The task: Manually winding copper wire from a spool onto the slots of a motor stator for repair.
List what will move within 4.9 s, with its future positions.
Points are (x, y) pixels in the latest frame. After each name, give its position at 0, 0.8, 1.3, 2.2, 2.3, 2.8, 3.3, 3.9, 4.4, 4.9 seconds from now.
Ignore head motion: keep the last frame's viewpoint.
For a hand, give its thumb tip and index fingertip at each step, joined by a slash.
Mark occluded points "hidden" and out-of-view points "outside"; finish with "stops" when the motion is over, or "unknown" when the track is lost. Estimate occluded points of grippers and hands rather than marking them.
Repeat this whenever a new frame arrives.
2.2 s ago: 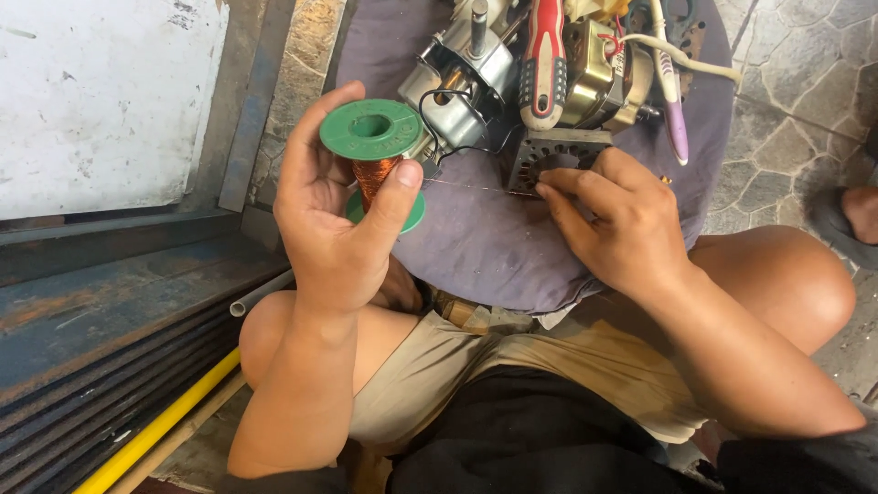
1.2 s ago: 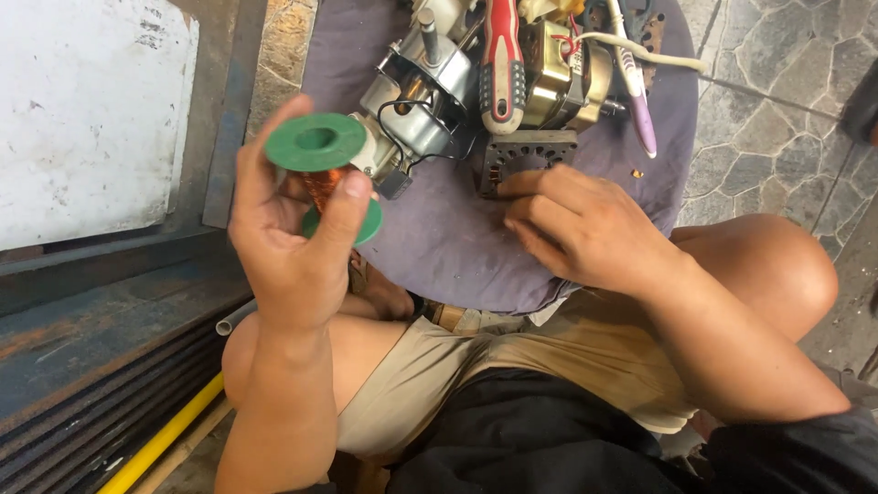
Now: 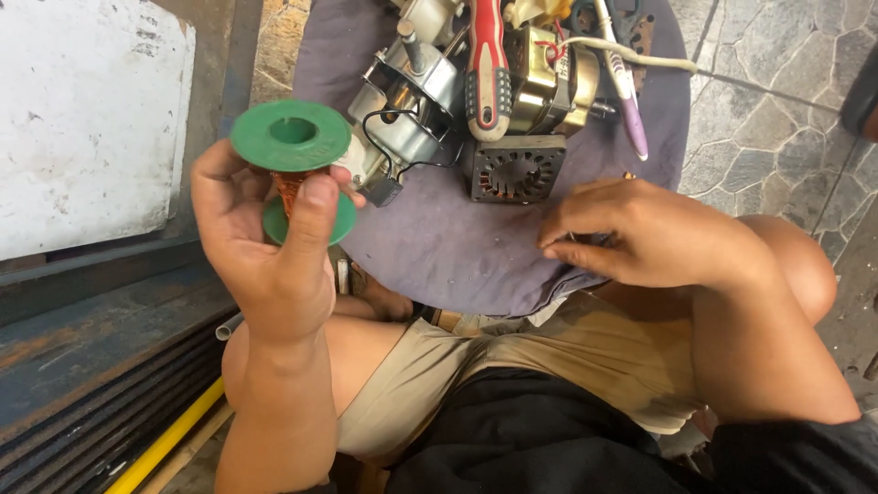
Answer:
green spool of copper wire: (295, 178) (472, 301) (480, 295) (451, 230) (444, 227) (467, 238) (428, 226) (418, 230) (376, 213) (370, 216)
left hand: (321, 187)/(263, 135) (481, 318)/(478, 293) (471, 259)/(481, 271) (465, 245)/(413, 246) (456, 246)/(402, 249) (495, 251)/(481, 198) (449, 240)/(424, 186) (447, 243)/(414, 192) (401, 220)/(363, 173) (380, 228)/(360, 179)
right hand: (559, 260)/(547, 250) (510, 243)/(508, 240) (509, 238)/(497, 238) (491, 251)/(495, 247) (498, 240)/(501, 235) (510, 209)/(502, 202) (546, 212)/(531, 215) (502, 217)/(518, 219) (524, 230)/(526, 241) (508, 219)/(520, 213)

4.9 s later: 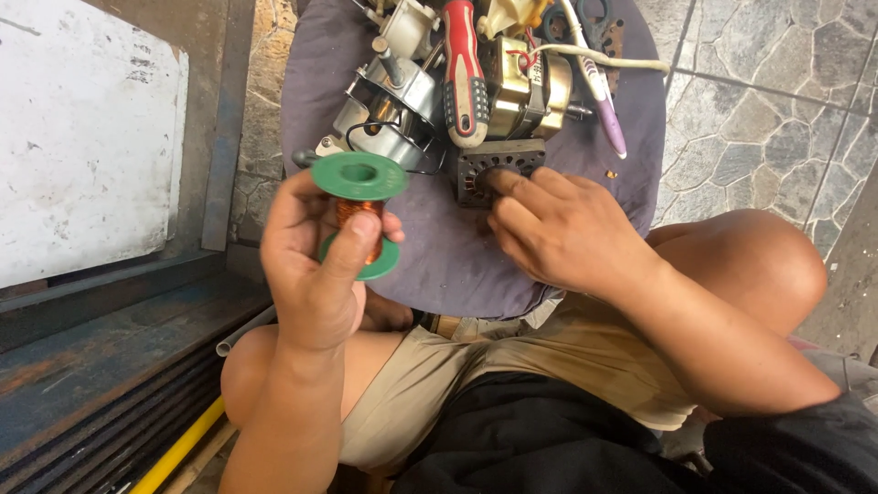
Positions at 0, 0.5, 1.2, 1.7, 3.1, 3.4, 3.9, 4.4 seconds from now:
green spool of copper wire: (358, 214) (358, 227) (432, 207) (461, 212) (407, 201) (412, 207) (346, 196) (365, 211)
left hand: (368, 226)/(348, 179) (336, 229)/(349, 176) (416, 212)/(425, 171) (478, 234)/(466, 166) (430, 214)/(413, 167) (438, 218)/(420, 170) (360, 201)/(345, 160) (387, 217)/(360, 171)
right hand: (497, 215)/(509, 209) (513, 286)/(507, 288) (495, 234)/(490, 221) (511, 206)/(516, 195) (500, 224)/(512, 219) (499, 209)/(510, 206) (501, 231)/(514, 233) (508, 211)/(514, 220)

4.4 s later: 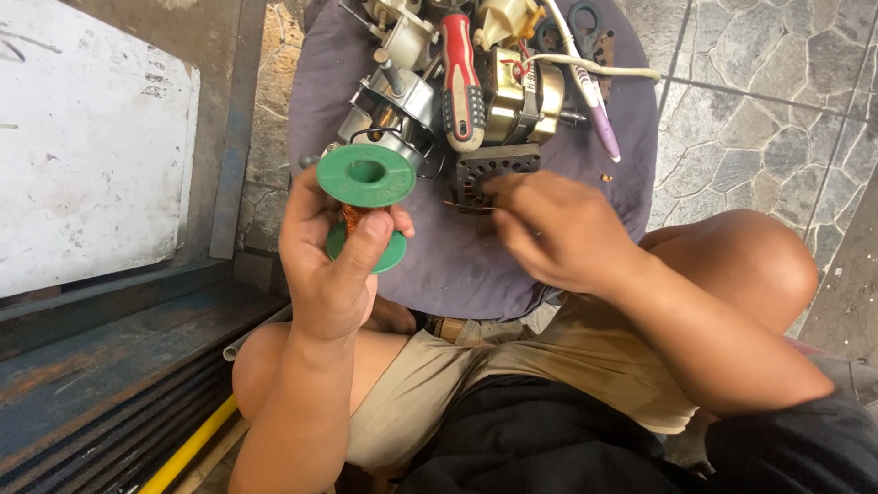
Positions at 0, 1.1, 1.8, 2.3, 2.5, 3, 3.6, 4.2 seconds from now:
green spool of copper wire: (364, 211) (439, 209) (431, 212) (388, 201) (409, 211) (379, 198) (386, 212) (407, 219)
left hand: (384, 216)/(358, 173) (418, 203)/(426, 178) (453, 223)/(433, 175) (396, 207)/(377, 156) (401, 212)/(397, 172) (371, 201)/(375, 160) (405, 225)/(381, 178) (415, 233)/(413, 185)
right hand: (501, 211)/(508, 220) (494, 266)/(486, 259) (499, 221)/(505, 209) (501, 237)/(509, 235) (502, 227)/(507, 217) (515, 225)/(526, 237) (516, 237)/(522, 236) (503, 225)/(508, 210)

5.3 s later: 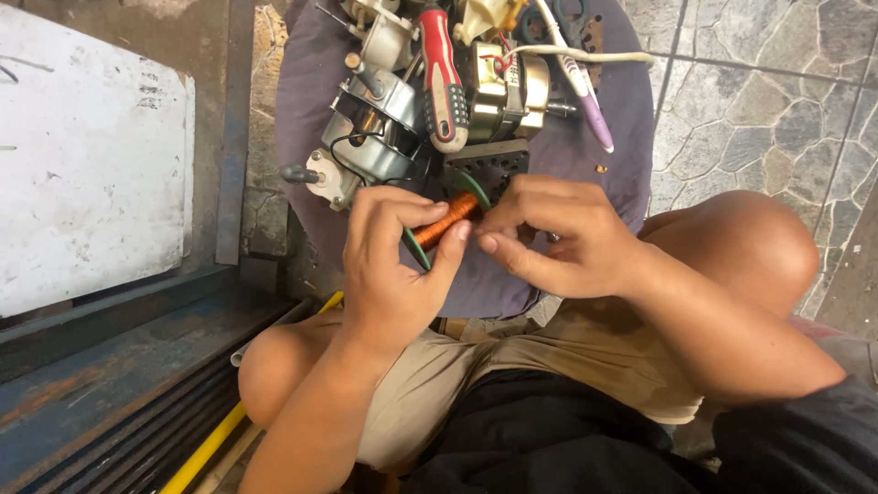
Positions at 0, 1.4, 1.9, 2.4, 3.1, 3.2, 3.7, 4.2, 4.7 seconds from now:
green spool of copper wire: (444, 222) (438, 224) (426, 213) (429, 212) (452, 225) (450, 223) (445, 237) (445, 234) (436, 237)
left hand: (461, 228)/(435, 211) (424, 215)/(432, 195) (432, 216)/(426, 183) (429, 215)/(426, 180) (431, 214)/(443, 177) (476, 242)/(445, 179) (460, 243)/(441, 222) (447, 238)/(444, 213) (442, 241)/(434, 216)
right hand: (487, 243)/(490, 242) (464, 232)/(487, 224) (483, 203)/(492, 208) (480, 205)/(474, 195) (509, 260)/(504, 264) (511, 268)/(515, 271) (506, 250)/(513, 248) (510, 262)/(503, 260) (499, 252)/(498, 244)

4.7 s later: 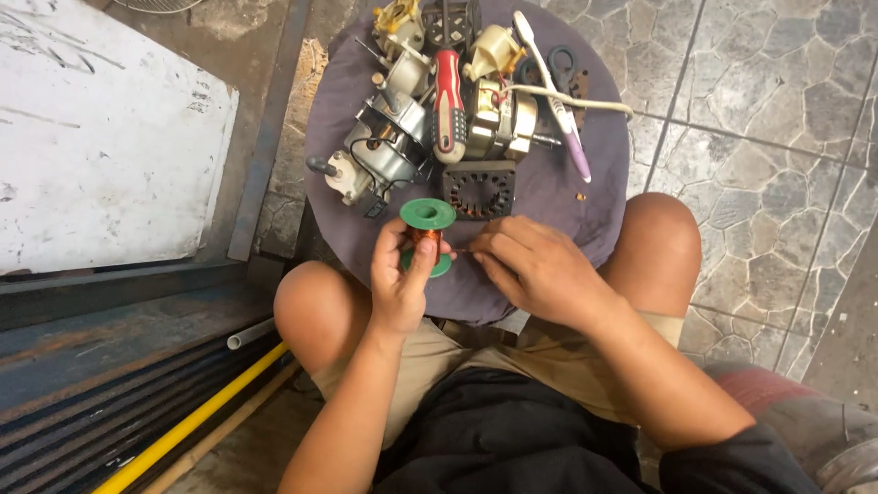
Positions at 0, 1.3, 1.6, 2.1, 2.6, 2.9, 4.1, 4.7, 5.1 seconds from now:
green spool of copper wire: (427, 237) (373, 240) (370, 238) (363, 237) (421, 265) (403, 237) (423, 235) (403, 240) (408, 252)
left hand: (431, 241)/(428, 219) (367, 241)/(376, 216) (359, 235)/(365, 210) (351, 233)/(353, 209) (440, 284)/(429, 250) (423, 243)/(399, 228) (427, 237)/(425, 211) (395, 239)/(398, 212) (406, 253)/(408, 224)
right hand: (476, 253)/(475, 246) (440, 235)/(444, 234) (447, 220)/(446, 214) (442, 266)/(441, 265) (441, 220)/(445, 216) (446, 252)/(447, 244) (453, 204)/(457, 202) (455, 228)/(459, 222) (450, 215)/(456, 212)

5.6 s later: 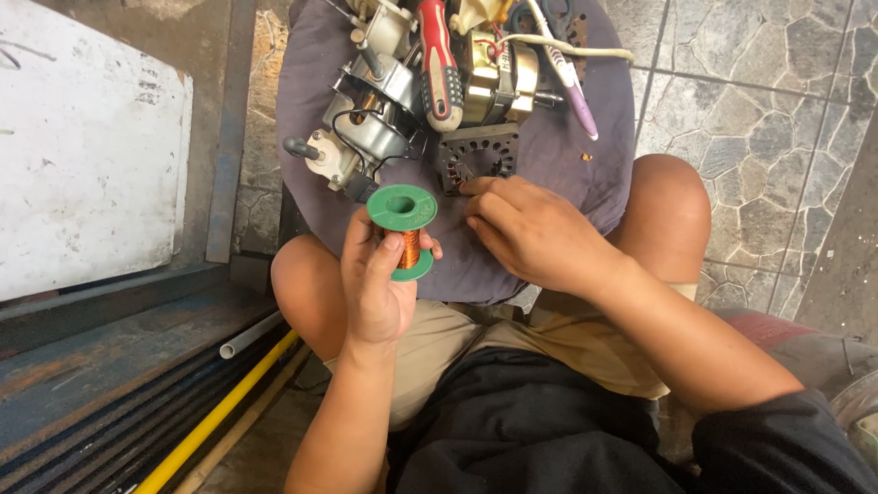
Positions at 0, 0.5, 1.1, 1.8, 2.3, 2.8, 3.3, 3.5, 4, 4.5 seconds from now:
green spool of copper wire: (403, 236) (393, 241) (400, 245) (442, 274) (425, 229) (419, 245) (438, 239) (427, 261) (435, 241) (418, 228)
left hand: (397, 237)/(396, 207) (382, 241)/(384, 215) (391, 246)/(391, 221) (460, 300)/(455, 260) (425, 231)/(415, 207) (426, 247)/(422, 226) (437, 239)/(434, 211) (431, 271)/(432, 240) (459, 248)/(446, 222) (450, 226)/(414, 216)
right hand: (468, 214)/(470, 211) (473, 217)/(476, 212) (469, 191)/(475, 188) (473, 193)/(473, 188) (477, 229)/(480, 230) (454, 205)/(457, 201) (472, 191)/(469, 185) (475, 212)/(469, 212) (462, 211)/(467, 205) (471, 227)/(470, 209)

